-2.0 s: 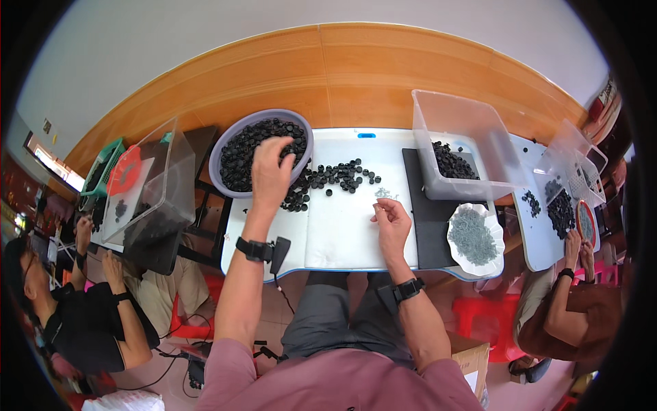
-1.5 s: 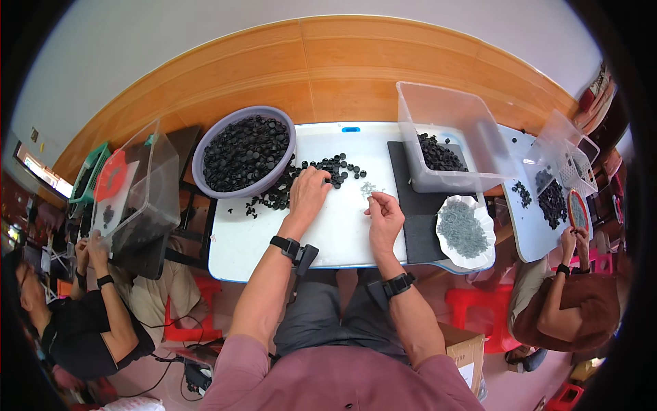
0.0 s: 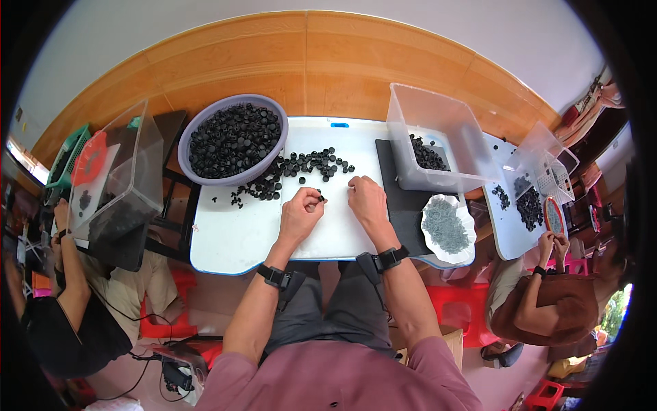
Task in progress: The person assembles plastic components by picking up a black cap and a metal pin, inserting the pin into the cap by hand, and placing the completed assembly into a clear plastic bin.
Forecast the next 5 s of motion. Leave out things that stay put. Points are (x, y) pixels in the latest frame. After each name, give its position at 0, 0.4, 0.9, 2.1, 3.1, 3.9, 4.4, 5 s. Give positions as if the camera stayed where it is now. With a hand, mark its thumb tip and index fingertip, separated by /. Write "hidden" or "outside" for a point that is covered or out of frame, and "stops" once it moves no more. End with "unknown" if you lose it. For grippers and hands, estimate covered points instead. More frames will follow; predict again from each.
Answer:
small black plastic insert: (321, 198) (326, 198) (326, 199) (323, 201) (326, 199) (342, 195) (334, 197) (331, 199)
small metal pin: hidden (353, 190) (331, 199) (325, 200) hidden hidden hidden hidden
left hand: (323, 203)/(317, 197) (325, 203)/(322, 196) (323, 203)/(321, 197) (327, 205)/(322, 197) (328, 205)/(324, 195) (316, 199)/(311, 184) (327, 204)/(324, 194) (327, 206)/(326, 195)
right hand: (354, 188)/(353, 187) (356, 191)/(356, 188) (334, 197)/(333, 193) (327, 202)/(327, 200) (332, 198)/(330, 194) (343, 198)/(343, 192) (337, 200)/(338, 193) (333, 202)/(333, 197)

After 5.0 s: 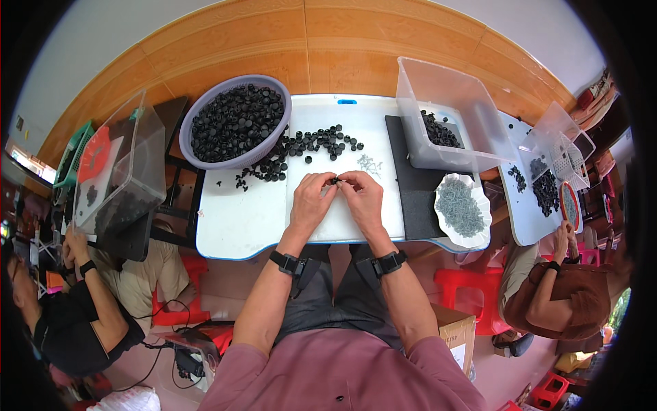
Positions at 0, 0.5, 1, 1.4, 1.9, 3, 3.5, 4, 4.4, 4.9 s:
black plastic cap: (308, 159) (308, 159) (308, 159) (308, 159) (308, 159) (308, 159) (308, 159) (308, 159) (308, 159) (318, 169)
left hand: (335, 187)/(333, 175) (337, 189)/(334, 175) (337, 187)/(333, 177) (335, 188)/(332, 177) (335, 188)/(331, 178) (332, 186)/(333, 176) (333, 185)/(333, 178) (321, 173)/(318, 167) (290, 134)/(287, 122) (319, 174)/(316, 166)
right hand: (341, 182)/(341, 178) (344, 182)/(341, 176) (345, 183)/(342, 178) (341, 183)/(338, 179) (344, 183)/(340, 179) (339, 184)/(339, 176) (354, 178)/(357, 166) (353, 182)/(354, 173) (358, 176)/(359, 168) (364, 174)/(366, 169)

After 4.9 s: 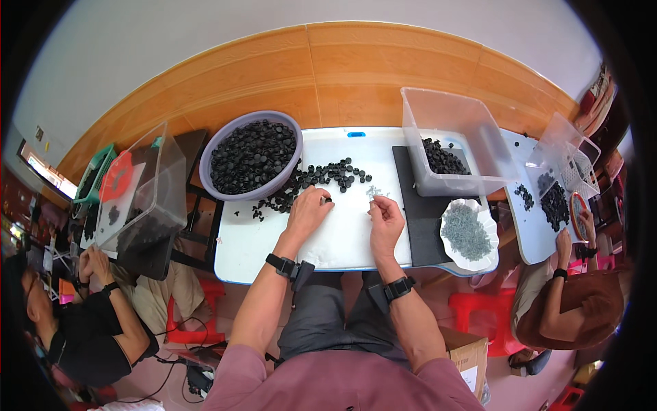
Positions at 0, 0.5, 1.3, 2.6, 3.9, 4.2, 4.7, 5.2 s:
left hand: (330, 204)/(327, 197) (343, 211)/(335, 184) (341, 181)/(341, 178) (343, 207)/(341, 201) (344, 213)/(343, 207) stops
right hand: (372, 204)/(374, 198) (368, 203)/(369, 197) (370, 204)/(370, 198) (380, 199)/(375, 191) (351, 206)/(350, 201) stops

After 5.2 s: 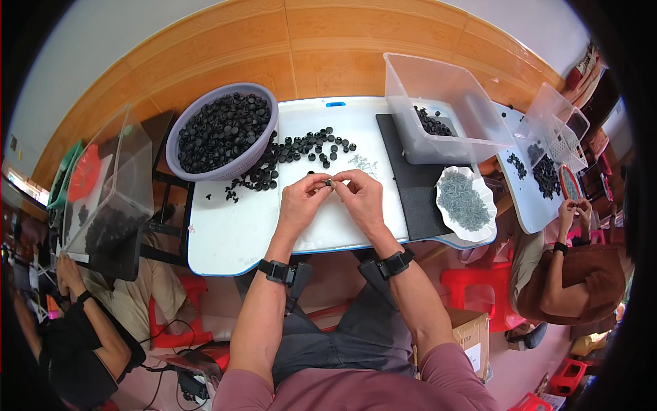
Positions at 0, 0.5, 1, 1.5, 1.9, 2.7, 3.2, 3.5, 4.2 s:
black plastic cap: (310, 176) (310, 176) (310, 176) (310, 176) (310, 176) (324, 181) stops
small black plastic insert: (328, 183) (328, 181) (330, 181) (331, 181) (343, 174) (331, 179) hidden hidden hidden
left hand: (329, 188)/(327, 178) (329, 189)/(326, 180) (328, 188)/(327, 179) (325, 185)/(326, 179) (315, 182)/(305, 168) (328, 187)/(322, 175) (327, 189)/(325, 176) stops
right hand: (334, 184)/(335, 179) (334, 185)/(334, 179) (335, 184)/(332, 177) (335, 183)/(333, 176) (343, 176)/(343, 168) (335, 182)/(334, 175) stops

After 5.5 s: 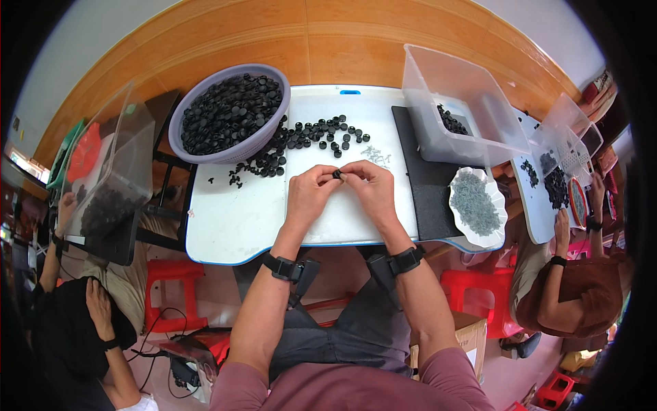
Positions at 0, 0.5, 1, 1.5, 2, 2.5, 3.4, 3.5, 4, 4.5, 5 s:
left hand: (340, 180)/(335, 172) (340, 180)/(336, 172) (340, 181)/(337, 171) (336, 182)/(336, 172) (336, 178)/(337, 171) (339, 182)/(338, 172) (337, 183)/(337, 175) (337, 181)/(336, 174) (239, 89)/(237, 78) (239, 95)/(234, 81) (303, 105)/(307, 96)
right hand: (346, 175)/(343, 168) (348, 176)/(344, 172) (348, 177)/(344, 171) (345, 180)/(341, 175) (342, 181)/(338, 167) (344, 179)/(341, 174) (347, 176)/(346, 174) (346, 176)/(345, 173) (368, 163)/(367, 160) (383, 161)/(384, 158) (382, 162)/(382, 160)

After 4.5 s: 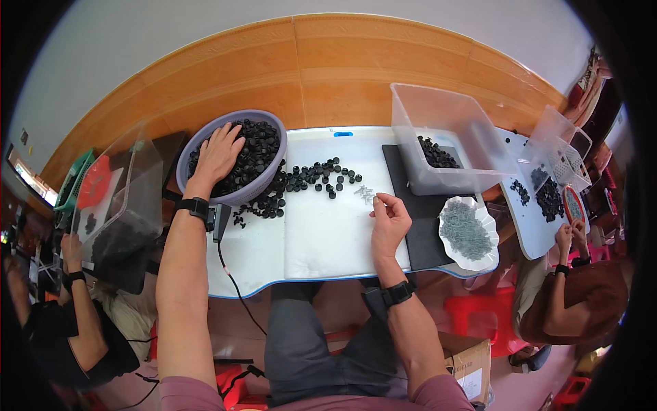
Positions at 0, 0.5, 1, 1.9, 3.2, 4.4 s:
left hand: (241, 140)/(236, 126) (299, 150)/(302, 141) (350, 182)/(347, 180) (317, 214)/(317, 198) (325, 207)/(318, 198) (338, 225)/(336, 212)
right hand: (375, 198)/(376, 195) (375, 199)/(375, 197) (373, 198)/(373, 196) (368, 199)/(368, 196) (386, 196)/(387, 193) (362, 208)/(358, 203)

